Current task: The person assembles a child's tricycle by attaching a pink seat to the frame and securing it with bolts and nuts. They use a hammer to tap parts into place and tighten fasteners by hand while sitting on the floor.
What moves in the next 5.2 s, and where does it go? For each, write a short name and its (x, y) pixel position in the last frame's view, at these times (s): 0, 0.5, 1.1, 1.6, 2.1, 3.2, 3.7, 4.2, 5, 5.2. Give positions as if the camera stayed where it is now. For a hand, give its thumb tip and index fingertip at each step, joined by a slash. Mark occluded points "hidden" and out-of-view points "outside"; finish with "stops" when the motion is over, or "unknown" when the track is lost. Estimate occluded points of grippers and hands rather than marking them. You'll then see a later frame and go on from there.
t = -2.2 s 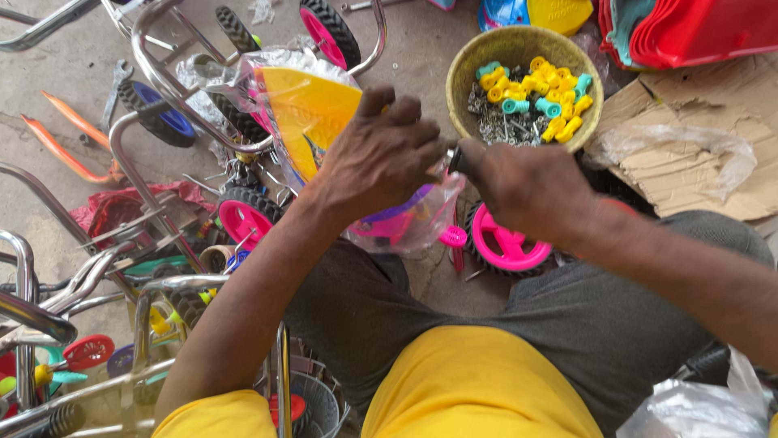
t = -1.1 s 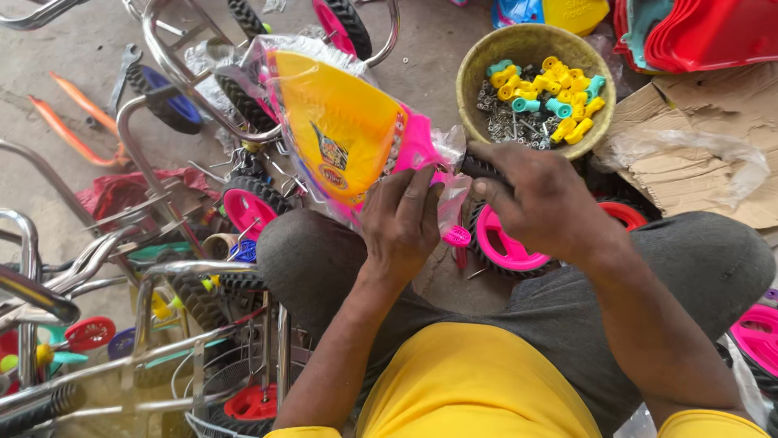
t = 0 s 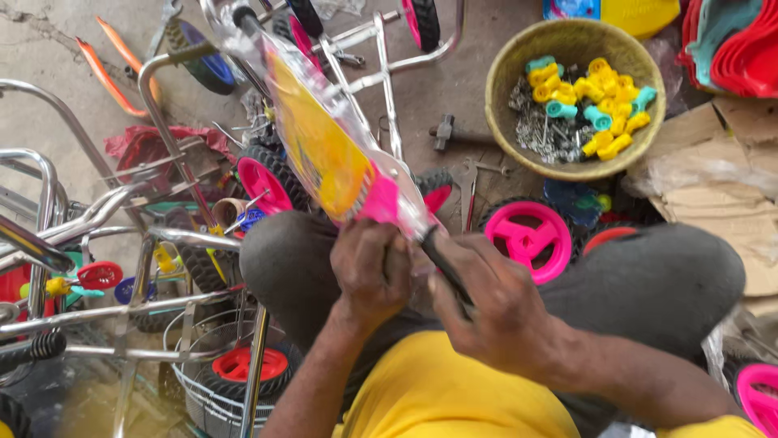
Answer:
tricycle with plastic-wrapped yellow and pink front shield: (326, 146) (348, 127) (347, 124) (344, 135) (343, 145) (340, 150) (344, 152) (256, 192) (277, 159) (275, 159)
left hand: (399, 231)/(395, 229) (434, 193)/(427, 185) (436, 198)/(427, 195) (425, 215)/(418, 197) (423, 213)/(409, 209) (427, 211)/(423, 209) (428, 225)/(425, 221) (318, 291)/(327, 276) (298, 290)/(280, 267) (284, 278)/(284, 262)
right hand: (440, 280)/(439, 236) (478, 222)/(481, 187) (470, 222)/(471, 189) (468, 231)/(467, 199) (465, 231)/(467, 200) (465, 232)/(466, 202) (457, 244)/(465, 216) (400, 386)/(363, 300) (368, 273)/(310, 194) (349, 265)/(292, 191)

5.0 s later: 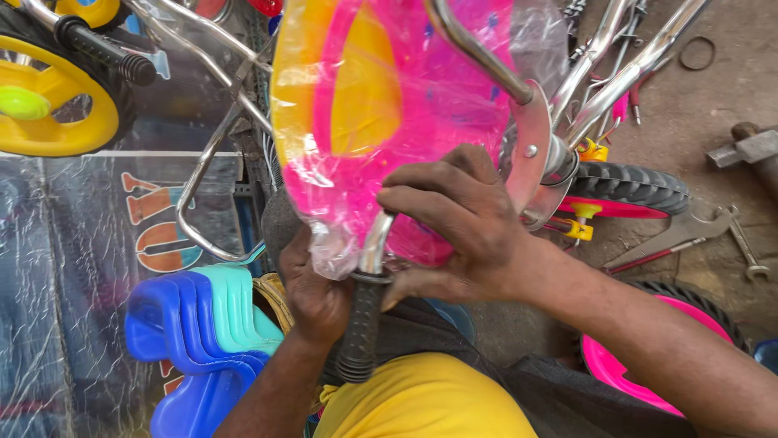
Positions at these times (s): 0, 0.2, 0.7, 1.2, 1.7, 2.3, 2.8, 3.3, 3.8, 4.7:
tricycle with plastic-wrapped yellow and pink front shield: (407, 116) (418, 105) (416, 99) (421, 91) (415, 98) (473, 125) (550, 131) (604, 61) (575, 75) (592, 28)
left hand: (334, 251)/(341, 215) (338, 226)/(356, 207) (346, 220)/(362, 217) (352, 225)/(370, 222) (356, 270)/(351, 235) (467, 352)/(439, 282) (498, 326)/(492, 257) (510, 155)/(522, 99) (431, 51)/(460, 78) (455, 65)/(466, 83)
right hand: (387, 304)/(390, 195) (388, 273)/(396, 161) (386, 259)/(395, 147) (389, 268)/(397, 160) (387, 275)/(390, 173) (458, 322)/(461, 218) (510, 262)/(539, 181) (533, 53)/(527, 47) (527, 63)/(544, 49) (499, 75)/(524, 55)

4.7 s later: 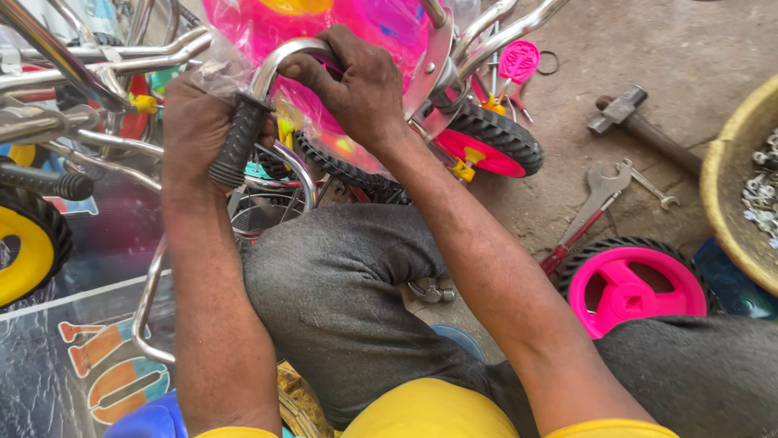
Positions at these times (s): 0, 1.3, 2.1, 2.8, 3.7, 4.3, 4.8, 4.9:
tricycle with plastic-wrapped yellow and pink front shield: (346, 30) (352, 48) (351, 57) (353, 47) (460, 17) (442, 77) (442, 70) (442, 70)
left hand: (251, 70)/(265, 83) (239, 75)/(255, 102) (243, 81)/(258, 109) (302, 136)/(287, 118) (493, 117)/(498, 106) (438, 169)/(485, 180) (472, 186)/(521, 192) (515, 204)/(571, 217)
right hand: (284, 72)/(318, 60) (284, 85)/(323, 74) (289, 81)/(329, 72) (313, 74)/(345, 68) outside outside outside outside

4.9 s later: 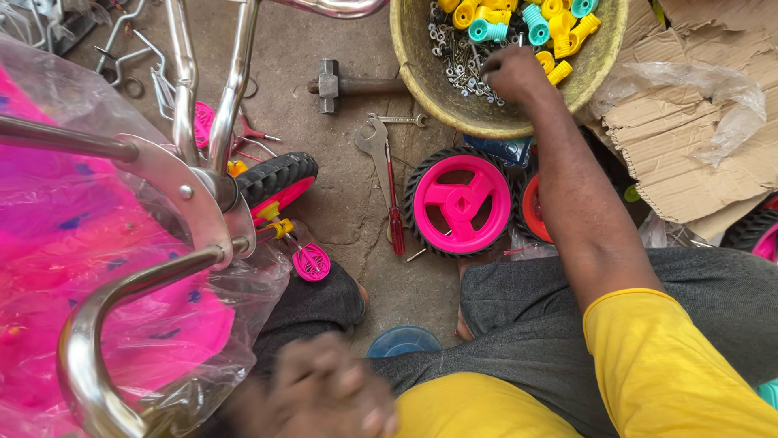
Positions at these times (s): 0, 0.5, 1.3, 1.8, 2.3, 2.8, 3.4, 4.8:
left hand: (271, 401)/(323, 359) (471, 98)/(472, 75) (485, 120)/(471, 120) (484, 120)/(472, 122) (485, 122)/(475, 117) (483, 121)/(469, 123) (484, 119)/(473, 120) (260, 364)/(237, 367)
right hand: (485, 77)/(479, 73) (499, 60)/(493, 48) (493, 82)/(476, 55) (495, 79)/(478, 59) (490, 104)/(466, 97) (473, 67)/(470, 59) (465, 62)/(464, 57) (406, 50)/(431, 31)

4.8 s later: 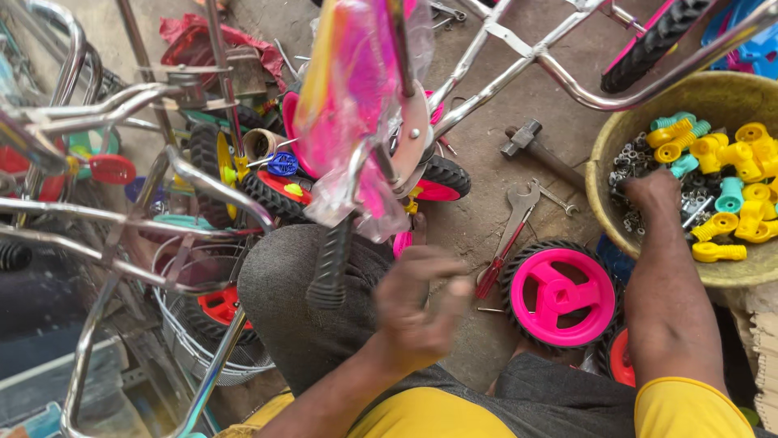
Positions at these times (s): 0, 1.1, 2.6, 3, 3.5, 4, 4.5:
tricycle with plastic-wrapped yellow and pink front shield: (365, 103) (396, 92) (392, 91) (394, 92) (408, 93) stops
left hand: (463, 282)/(459, 270) (389, 270)/(349, 217) (389, 269)/(351, 224) (391, 266)/(355, 223) (389, 270)/(361, 226) stops
right hand: (625, 184)/(655, 186) (415, 210)/(405, 195) (413, 205)/(396, 201) (409, 204)/(400, 202) (415, 212)/(403, 223) (411, 202)/(405, 213) (419, 225)/(411, 215)

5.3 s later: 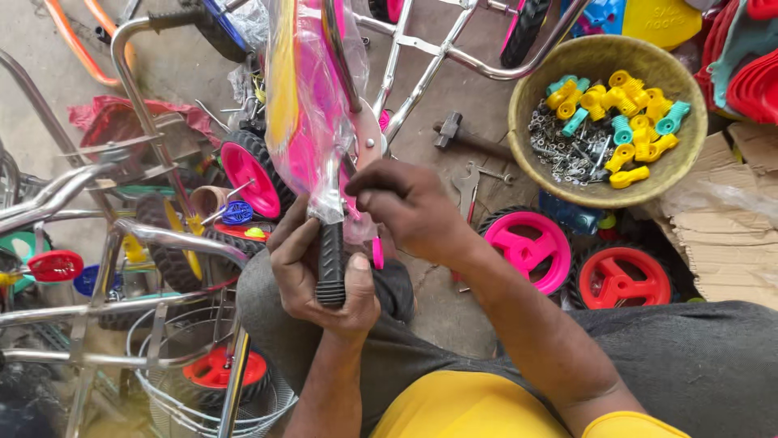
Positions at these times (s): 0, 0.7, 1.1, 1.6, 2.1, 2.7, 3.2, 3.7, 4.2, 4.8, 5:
tricycle with plastic-wrapped yellow and pink front shield: (314, 103) (317, 98) (302, 102) (308, 130) (308, 124) (318, 69) (304, 129) (318, 141) (280, 6) outside outside
hammer with wooden handle: (470, 139) (470, 139) (470, 139) (470, 139) (470, 139) (470, 139) (445, 104) (442, 100) (452, 106) (467, 116) (473, 120)
left hand: (352, 249)/(310, 216) (373, 246)/(323, 213) (389, 249)/(323, 215) (524, 250)/(487, 194) (203, 206)/(176, 188) (319, 160)/(307, 135) (325, 109)/(329, 98) (345, 83)/(356, 80) (268, 23)/(286, 19) outside outside
right hand: (359, 195)/(349, 185) (358, 180)/(359, 194) (363, 171)/(364, 192) (532, 245)/(485, 190) (432, 186)/(435, 186) (393, 169)/(396, 152) (463, 99)/(464, 92) (456, 79)/(459, 68) (464, 75)/(466, 71) (456, 85)/(456, 79) (503, 106)/(502, 98)

